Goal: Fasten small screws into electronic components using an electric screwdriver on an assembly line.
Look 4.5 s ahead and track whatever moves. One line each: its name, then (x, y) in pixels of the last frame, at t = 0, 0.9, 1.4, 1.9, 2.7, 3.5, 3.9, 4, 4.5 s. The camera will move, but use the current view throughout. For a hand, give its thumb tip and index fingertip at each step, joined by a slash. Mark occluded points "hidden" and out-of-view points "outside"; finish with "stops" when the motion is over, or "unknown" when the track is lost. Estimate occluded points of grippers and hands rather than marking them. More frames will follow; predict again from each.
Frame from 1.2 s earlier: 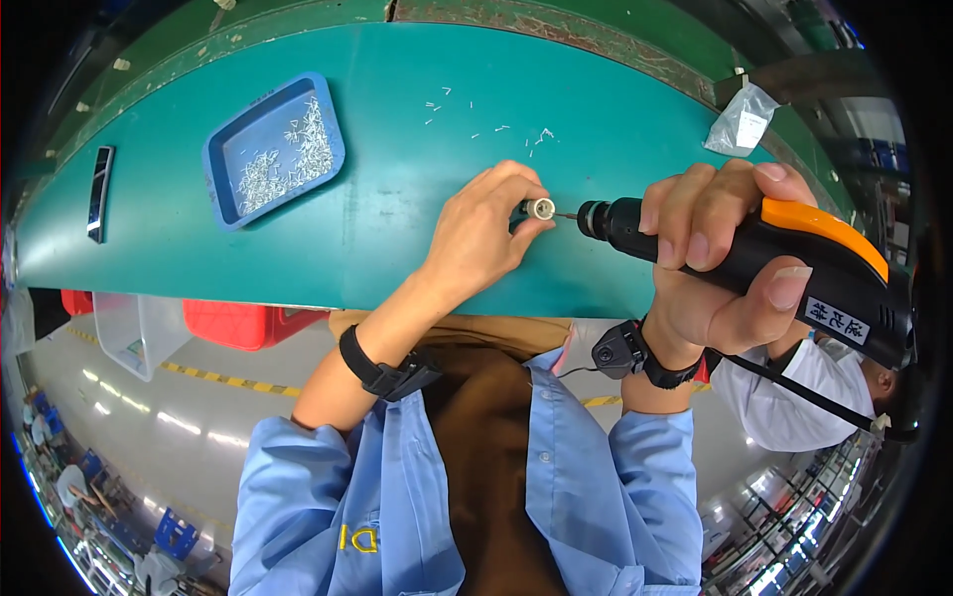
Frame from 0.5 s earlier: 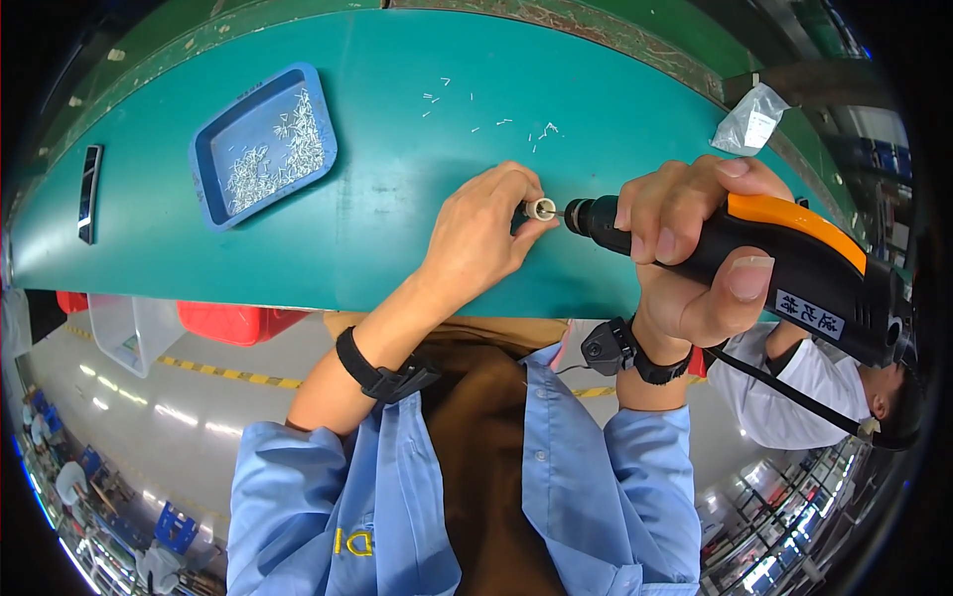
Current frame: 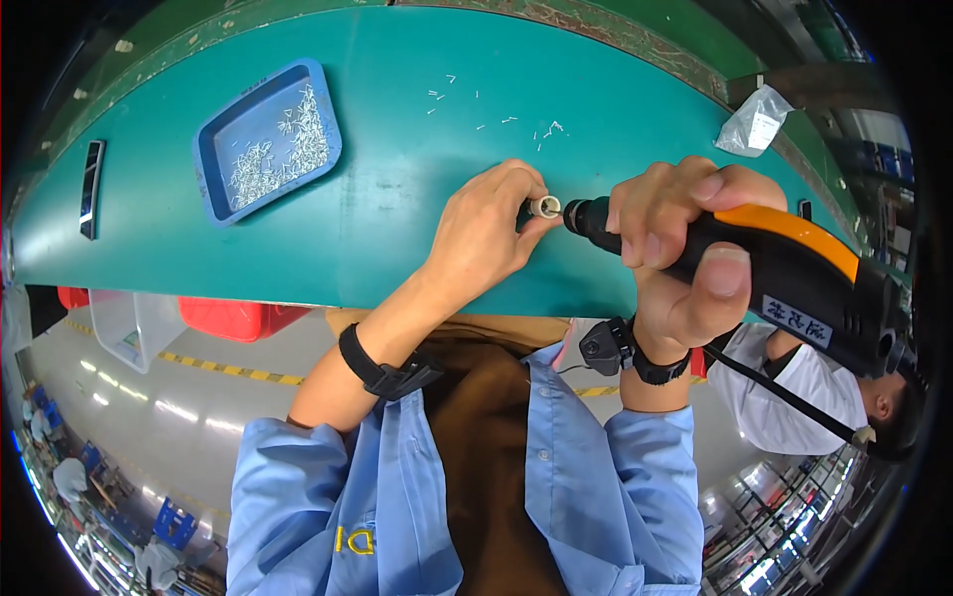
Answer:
black and orange electric screwdriver: (742, 259) (829, 317) (802, 316) (788, 297) (800, 325) (773, 240) (725, 174) (729, 182) (768, 237)
small white cylindrical socket: (548, 207) outside outside outside outside outside outside outside hidden
small white cylindrical socket: hidden outside outside outside outside (536, 220) stops
left hand: (544, 219)/(536, 200) (509, 47)/(497, 23) outside outside outside (538, 234)/(542, 206) (527, 223)/(528, 167) (517, 200)/(520, 148) (527, 188)/(534, 168)
right hand: (724, 271)/(701, 162) (834, 339)/(830, 257) (796, 326)/(790, 259) (792, 311)/(784, 242) (806, 344)/(794, 255) (778, 236)/(750, 141) (708, 154)/(687, 91) (732, 174)/(701, 97) (828, 300)/(795, 155)

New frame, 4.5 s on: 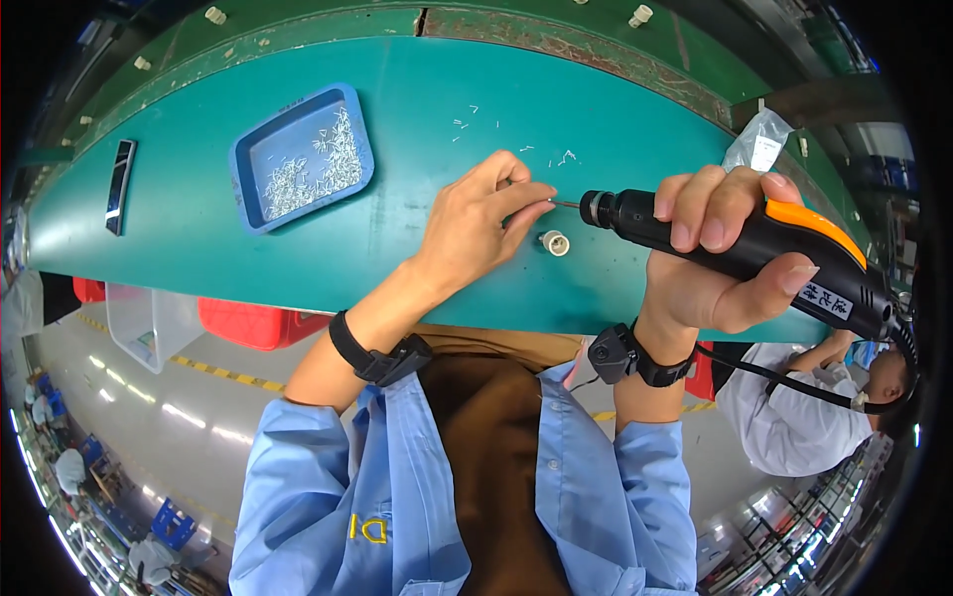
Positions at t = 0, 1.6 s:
black and orange electric screwdriver: (752, 246) (765, 307)
small silver screw: (552, 201) (579, 245)
left hand: (541, 211)/(548, 192) (564, 258)/(560, 229)
right hand: (812, 300)/(774, 169) (807, 400)/(793, 226)

